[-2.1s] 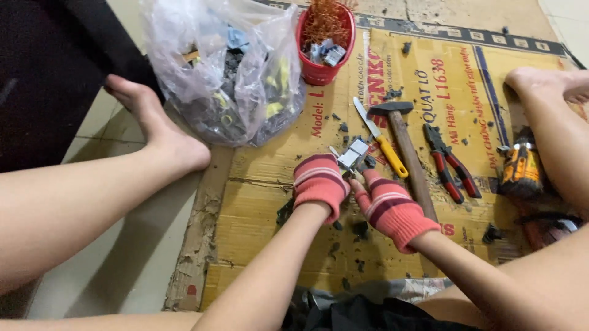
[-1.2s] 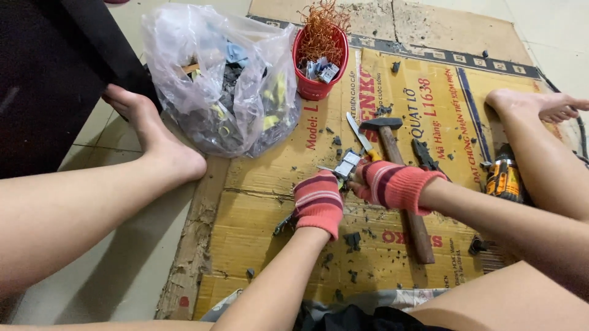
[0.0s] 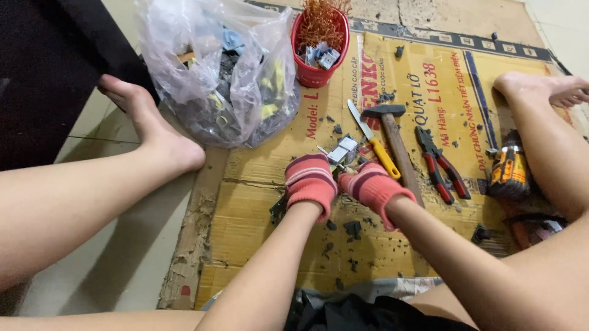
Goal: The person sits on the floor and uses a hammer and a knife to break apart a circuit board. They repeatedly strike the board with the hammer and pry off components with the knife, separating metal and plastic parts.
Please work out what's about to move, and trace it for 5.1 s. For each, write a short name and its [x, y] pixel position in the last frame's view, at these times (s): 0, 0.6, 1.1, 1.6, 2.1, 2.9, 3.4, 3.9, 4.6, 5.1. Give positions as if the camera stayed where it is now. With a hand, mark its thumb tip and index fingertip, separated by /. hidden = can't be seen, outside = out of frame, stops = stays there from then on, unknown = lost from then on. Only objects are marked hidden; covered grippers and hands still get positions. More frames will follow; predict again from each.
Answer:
green circuit board: [302, 191] [312, 172] [305, 180] [301, 170] [285, 174] stops
silver metal heat sink: [343, 150] [340, 146] [371, 125] [371, 125] [379, 123] [369, 174] [369, 179] [384, 174] [385, 180] [387, 167]
screwdriver with cream wrapped handle: [348, 169] [378, 182] [401, 191] [452, 180] [449, 178] [436, 180] stops
left hand: [350, 208]/[322, 183] [335, 187]/[309, 164] [328, 181]/[306, 167] [314, 157]/[295, 129] [388, 126]/[374, 108] [369, 182]/[364, 170] [361, 171]/[362, 173] [366, 157]/[365, 148] [378, 174]/[375, 174] [367, 148]/[365, 147]
right hand: [331, 185]/[351, 179] [329, 173]/[338, 167] [386, 201]/[393, 199] [437, 187]/[451, 185] [429, 183]/[440, 178] [372, 173]/[365, 170] [372, 173]/[366, 176] [391, 166]/[382, 161] [387, 166]/[381, 168] [396, 166]/[384, 153]

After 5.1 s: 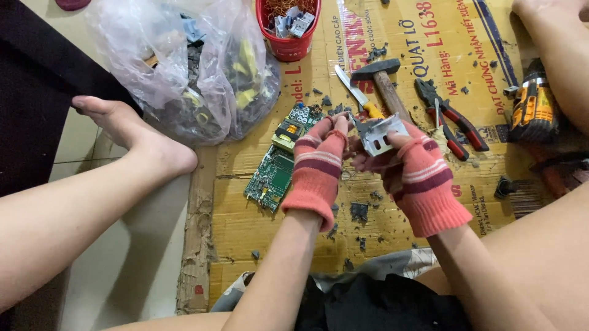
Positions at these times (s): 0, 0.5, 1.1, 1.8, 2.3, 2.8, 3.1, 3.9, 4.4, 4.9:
silver metal heat sink: [379, 134] [381, 128] [382, 126] [378, 134] [363, 146] [374, 139] [351, 133] [294, 123] [305, 121] [311, 116]
yellow-handled knife: [366, 104] [366, 104] [366, 104] [366, 104] [366, 104] [366, 104] [366, 104] [340, 82] [310, 117] [317, 118]
left hand: [349, 117]/[351, 116] [380, 141]/[374, 119] [363, 120]/[359, 111] [366, 118]/[358, 106] [340, 125]/[340, 128] [338, 126]/[333, 117] [367, 129]/[367, 128] [276, 120]/[294, 110] [288, 120]/[300, 94] [300, 118]/[308, 91]
right hand: [385, 131]/[373, 119] [377, 134]/[372, 110] [399, 132]/[386, 103] [392, 134]/[377, 116] [376, 145]/[357, 129] [376, 140]/[368, 131] [357, 154]/[355, 137] [336, 102]/[330, 96] [310, 106]/[295, 139] [316, 108]/[323, 162]

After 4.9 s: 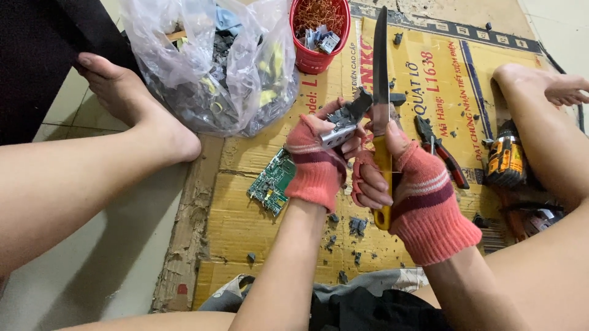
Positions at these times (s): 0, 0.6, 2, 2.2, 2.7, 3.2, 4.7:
silver metal heat sink: [341, 128] [344, 121] [370, 121] [371, 122] [373, 129] [383, 140] [352, 148]
yellow-handled knife: [380, 129] [388, 141] [365, 121] [364, 125] [360, 127] [380, 130] [397, 149]
left hand: [336, 127]/[346, 104] [333, 123]/[340, 106] [392, 120]/[385, 114] [394, 121]/[386, 114] [410, 124]/[369, 118] [421, 133]/[375, 133] [358, 126]/[354, 147]
right hand: [386, 120]/[380, 171] [395, 133]/[409, 188] [382, 156]/[396, 97] [382, 153]/[389, 99] [382, 159]/[380, 112] [395, 143]/[387, 126] [398, 160]/[391, 132]

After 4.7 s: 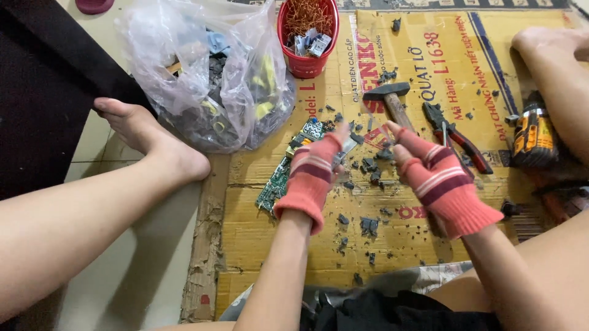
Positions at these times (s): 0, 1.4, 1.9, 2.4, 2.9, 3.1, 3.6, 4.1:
silver metal heat sink: [342, 150] [342, 137] [344, 138] [352, 136] [343, 131] [356, 137] [342, 132] [337, 133]
yellow-handled knife: [391, 143] [379, 148] [385, 138] [394, 140] [391, 147] [390, 150] [382, 150] [371, 156]
left hand: [343, 127]/[346, 148] [366, 148]/[370, 161] [373, 147]/[369, 157] [376, 142]/[358, 147] [363, 139]/[366, 146] [370, 150]/[368, 151] [361, 134]/[365, 141] [359, 135]/[360, 146]
right hand: [392, 155]/[384, 128] [382, 160]/[395, 110] [390, 152]/[391, 120] [393, 150]/[398, 117] [443, 132]/[440, 105] [400, 164]/[384, 131] [391, 159]/[375, 130] [379, 165]/[369, 130]

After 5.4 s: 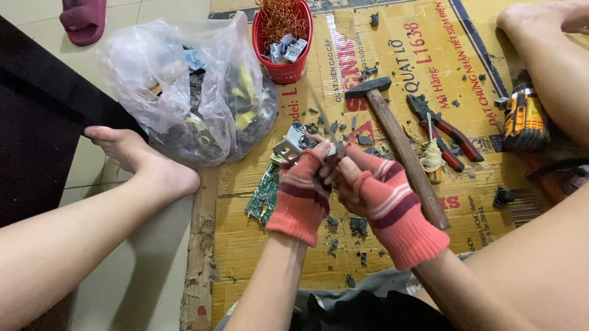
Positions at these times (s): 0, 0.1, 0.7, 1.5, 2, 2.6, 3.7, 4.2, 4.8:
silver metal heat sink: [294, 143] [295, 144] [327, 150] [313, 147] [313, 147] [317, 149] [307, 149] [314, 148] [311, 152]
yellow-handled knife: [333, 144] [335, 143] [345, 143] [340, 153] [341, 153] [344, 157] [354, 162] [349, 158] [345, 162]
left hand: [326, 141]/[320, 152] [326, 142]/[322, 151] [337, 143]/[331, 135] [331, 145]/[319, 127] [328, 149]/[317, 130] [330, 148]/[319, 134] [332, 156]/[322, 144] [334, 151]/[319, 129] [331, 156]/[322, 143]
right hand: [338, 160]/[327, 146] [341, 157]/[328, 147] [342, 155]/[340, 152] [333, 154]/[334, 129] [341, 160]/[339, 129] [347, 166]/[344, 136] [358, 167]/[349, 140] [351, 167]/[351, 132] [348, 171]/[348, 133]

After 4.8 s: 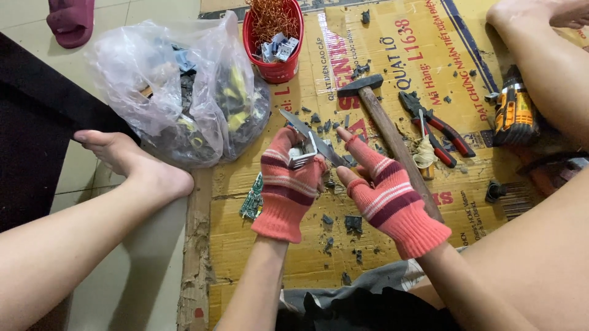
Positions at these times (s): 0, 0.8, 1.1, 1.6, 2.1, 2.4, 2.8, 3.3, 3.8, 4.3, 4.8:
silver metal heat sink: [304, 153] [300, 148] [299, 150] [318, 158] [298, 149] [310, 151] [300, 151] [298, 152] [295, 151] [321, 157] [293, 149]
yellow-handled knife: [338, 162] [342, 167] [340, 165] [376, 132] [335, 163] [348, 147] [337, 165] [335, 164] [331, 166] [377, 132] [341, 168]
left hand: [324, 156]/[314, 143] [318, 150]/[310, 137] [316, 151]/[307, 143] [325, 154]/[315, 146] [312, 148]/[301, 139] [333, 147]/[319, 142] [324, 150]/[308, 134] [313, 150]/[304, 144] [321, 155]/[301, 138] [331, 160]/[322, 148] [316, 149]/[307, 141]
right hand: [341, 170]/[340, 132] [350, 175]/[344, 139] [350, 175]/[346, 134] [368, 153]/[368, 126] [337, 175]/[333, 132] [353, 166]/[353, 133] [343, 177]/[344, 135] [341, 175]/[336, 134] [339, 175]/[336, 136] [364, 147]/[368, 115] [349, 173]/[341, 131]

